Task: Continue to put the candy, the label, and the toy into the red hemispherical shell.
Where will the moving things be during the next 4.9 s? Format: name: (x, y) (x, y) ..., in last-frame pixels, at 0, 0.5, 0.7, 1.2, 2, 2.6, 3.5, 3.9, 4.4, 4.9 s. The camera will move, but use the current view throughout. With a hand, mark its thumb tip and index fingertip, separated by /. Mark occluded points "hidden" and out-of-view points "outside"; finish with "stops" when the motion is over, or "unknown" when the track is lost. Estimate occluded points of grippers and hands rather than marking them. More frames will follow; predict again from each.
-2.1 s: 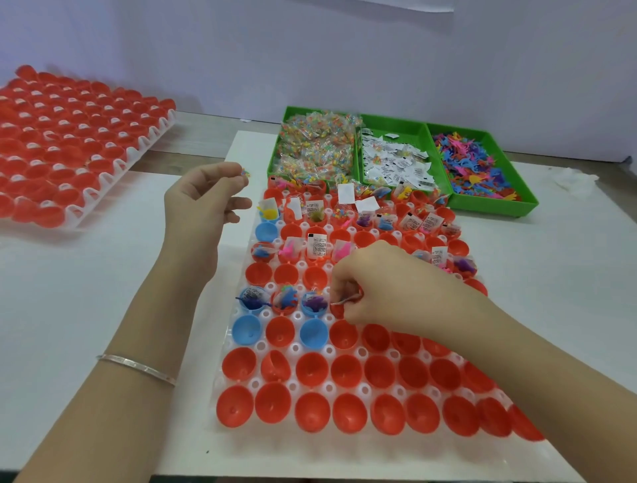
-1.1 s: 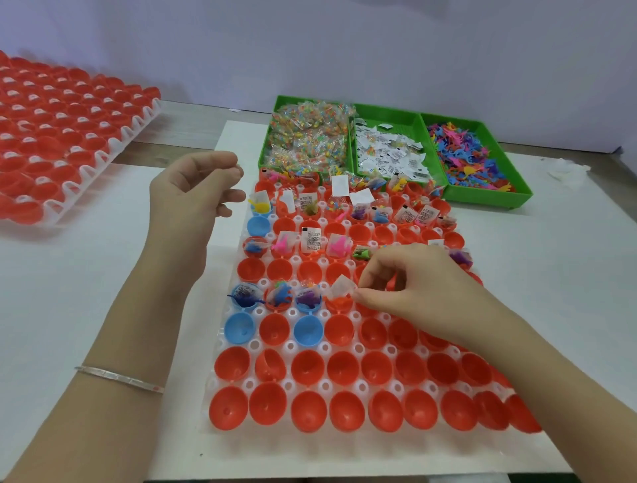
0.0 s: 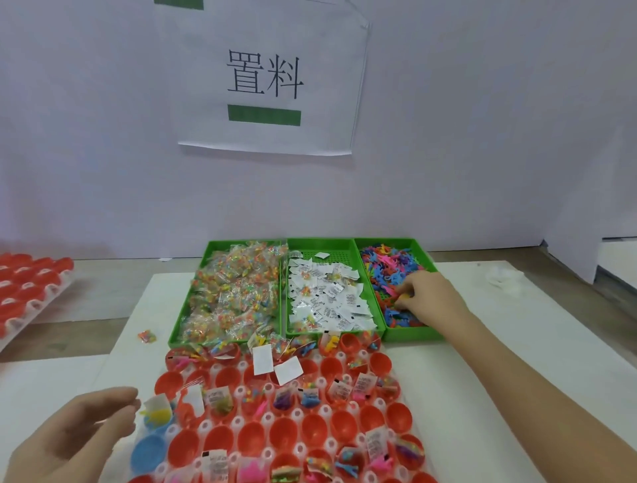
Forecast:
yellow plastic toy: hidden hidden hidden (392, 280) (368, 283) (367, 291) (366, 295) (361, 287) (354, 277) (357, 288)
small white label: hidden hidden hidden (326, 286) (334, 274) (361, 280) (361, 281) (361, 278) (361, 273) (362, 269)
left hand: (128, 416)/(144, 400) (330, 298)/(333, 289) (359, 309)/(346, 302) (326, 291)/(328, 280) (340, 275)/(351, 283) (355, 287)/(372, 304) (360, 286)/(362, 287) (364, 280)/(372, 293) (354, 283)/(355, 286) (357, 267)/(365, 275)
right hand: (396, 301)/(396, 293) (414, 290)/(404, 284) (410, 291)/(401, 285) (393, 275)/(394, 268) (370, 278)/(371, 270) (370, 284)/(368, 274) (364, 285)/(365, 277) (363, 288)/(357, 280) (360, 273)/(364, 264) (360, 272)/(367, 269)

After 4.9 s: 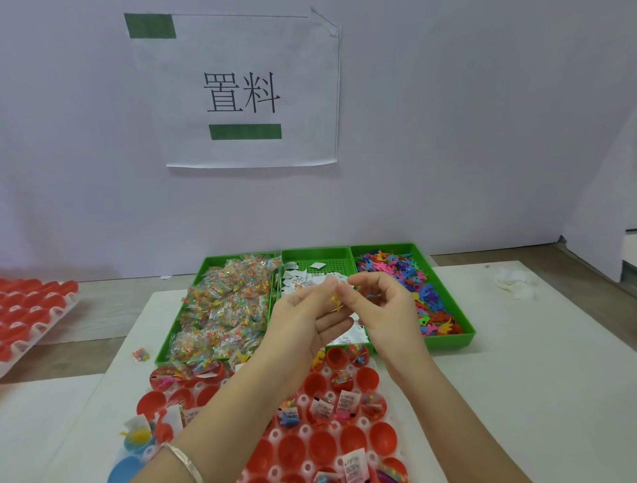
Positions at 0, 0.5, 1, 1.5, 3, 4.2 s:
yellow plastic toy: (336, 300) (339, 282) (362, 268) (348, 276) (324, 297) (238, 365)
small white label: (340, 280) (327, 280) (355, 271) (341, 278) hidden hidden
small clear candy packet: hidden hidden hidden hidden (243, 302) (237, 376)
left hand: (335, 279)/(346, 286) (336, 285)/(356, 290) (252, 318)/(236, 322) (216, 278)/(228, 276) (235, 301)/(233, 303) (233, 359)/(239, 343)
right hand: (337, 283)/(346, 280) (341, 284)/(339, 279) (368, 269)/(367, 266) (353, 278)/(352, 273) (332, 298)/(323, 295) (235, 354)/(248, 326)

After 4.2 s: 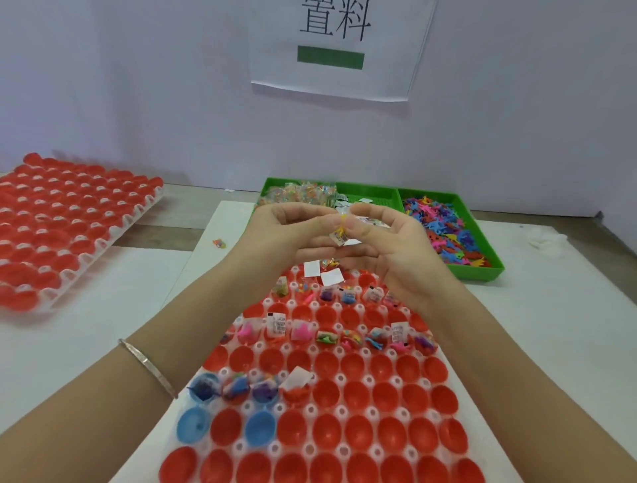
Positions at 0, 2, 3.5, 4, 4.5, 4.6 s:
yellow plastic toy: (340, 230) hidden hidden (328, 393) stops
right hand: (345, 218)/(343, 209) (317, 399)/(316, 389) (299, 390)/(298, 384) (359, 346)/(355, 340) (468, 247)/(466, 240) (447, 247)/(450, 241)

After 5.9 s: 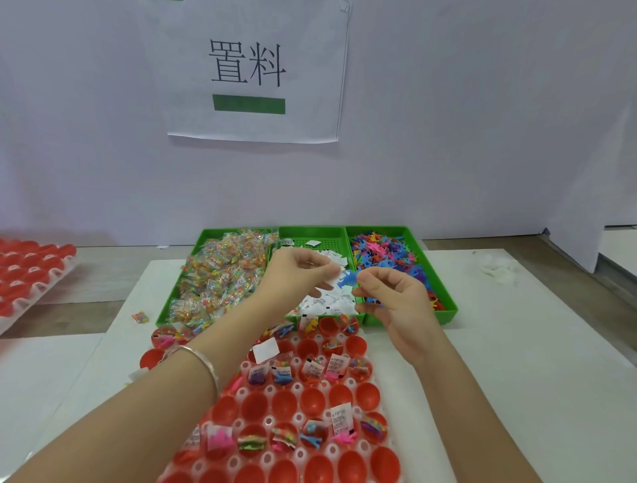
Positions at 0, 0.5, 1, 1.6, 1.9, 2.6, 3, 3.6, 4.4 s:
blue plastic toy: (349, 279) (352, 287) (347, 281) (355, 271) (346, 269) (340, 269) (330, 274) (289, 441) outside
small white label: (335, 276) (350, 293) (350, 291) (355, 281) (345, 278) (337, 278) (330, 287) (284, 464) hidden
small clear candy packet: hidden hidden hidden (251, 257) (327, 258) (323, 266) hidden hidden hidden
left hand: (336, 266)/(333, 270) (358, 269)/(360, 283) (298, 264)/(294, 238) (253, 267)/(240, 268) (324, 263)/(324, 260) (313, 268)/(326, 267) (315, 279)/(326, 276) (222, 454)/(234, 384) outside
right hand: (359, 276)/(357, 275) (356, 280)/(358, 281) (354, 283)/(356, 276) (362, 272)/(366, 267) (357, 272)/(353, 259) (350, 273)/(346, 266) (338, 278)/(335, 271) (293, 461)/(289, 430) outside

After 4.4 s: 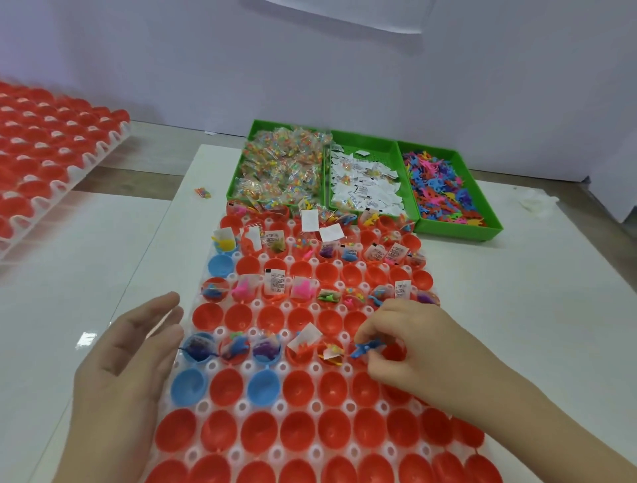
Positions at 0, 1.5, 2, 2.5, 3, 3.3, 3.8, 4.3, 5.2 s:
red toy dinosaur: hidden hidden hidden hidden (401, 182) (396, 163) (417, 168) (411, 166) (395, 167)
small white label: hidden hidden hidden (364, 162) (404, 176) (407, 164) (425, 163) (418, 163) (400, 163)
small clear candy packet: hidden hidden hidden hidden hidden hidden hidden (305, 174) (385, 174)
left hand: (175, 329)/(176, 300) (350, 168)/(366, 161) (374, 189)/(373, 190) (366, 157)/(369, 160) (395, 171)/(408, 171) (410, 170)/(415, 167) (300, 166)/(299, 169) (308, 175)/(289, 186) (388, 159)/(395, 156)
right hand: (368, 356)/(353, 350) (434, 207)/(437, 195) (453, 198)/(449, 190) (429, 172)/(434, 154) (408, 185)/(423, 162) (410, 174)/(411, 158) (426, 173)/(418, 174) (420, 171)/(415, 170) (406, 167)/(400, 170)

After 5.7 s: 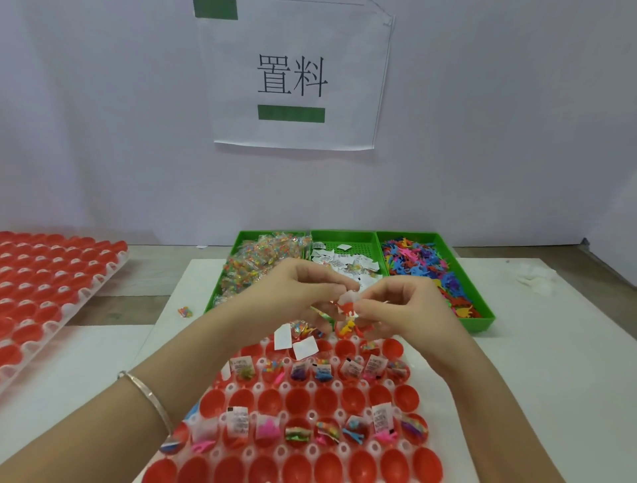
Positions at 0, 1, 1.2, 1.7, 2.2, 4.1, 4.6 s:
red toy dinosaur: (347, 307) (364, 482) outside hidden hidden hidden hidden
small white label: (348, 298) (371, 446) outside outside outside hidden hidden
left hand: (346, 294)/(359, 294) (182, 349)/(177, 329) (150, 384)/(155, 359) (164, 386)/(183, 370) (161, 384)/(181, 372) unknown
right hand: (350, 308)/(353, 309) (368, 463)/(370, 455) outside outside outside unknown

